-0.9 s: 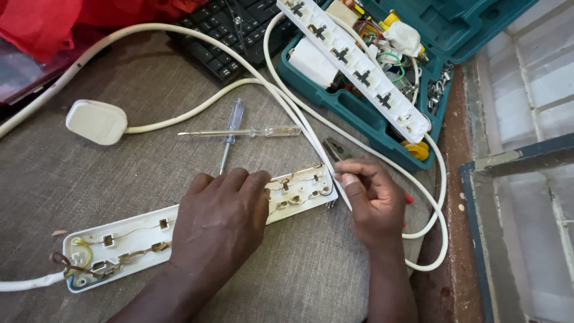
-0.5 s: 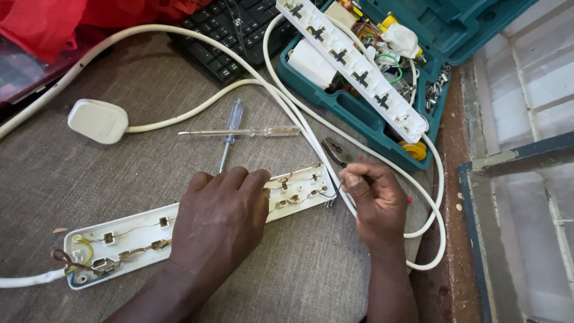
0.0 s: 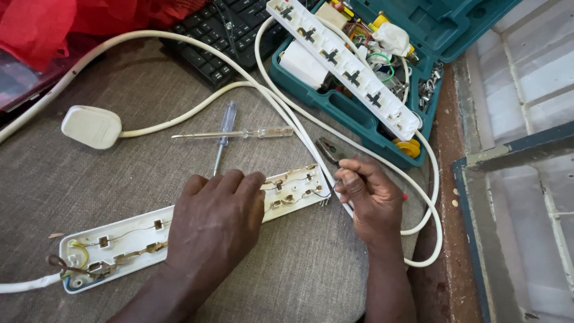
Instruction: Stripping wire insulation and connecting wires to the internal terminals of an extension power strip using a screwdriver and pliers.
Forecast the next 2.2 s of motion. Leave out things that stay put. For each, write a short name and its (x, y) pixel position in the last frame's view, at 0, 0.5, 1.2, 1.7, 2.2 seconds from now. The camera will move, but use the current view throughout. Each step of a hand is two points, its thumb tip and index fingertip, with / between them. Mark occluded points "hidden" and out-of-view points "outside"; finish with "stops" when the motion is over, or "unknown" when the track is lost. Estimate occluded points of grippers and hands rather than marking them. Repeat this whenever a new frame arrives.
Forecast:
thin dark wire: (332, 189) (328, 185) (323, 181) (317, 189) (321, 187)
left hand: (264, 196)/(260, 176) (285, 200)/(272, 194) (320, 182)/(313, 186) (313, 198)/(302, 196) (305, 192)/(297, 190)
right hand: (346, 175)/(344, 164) (336, 184)/(350, 149) (327, 188)/(333, 163) (317, 193)/(321, 184) (326, 187)/(325, 187)

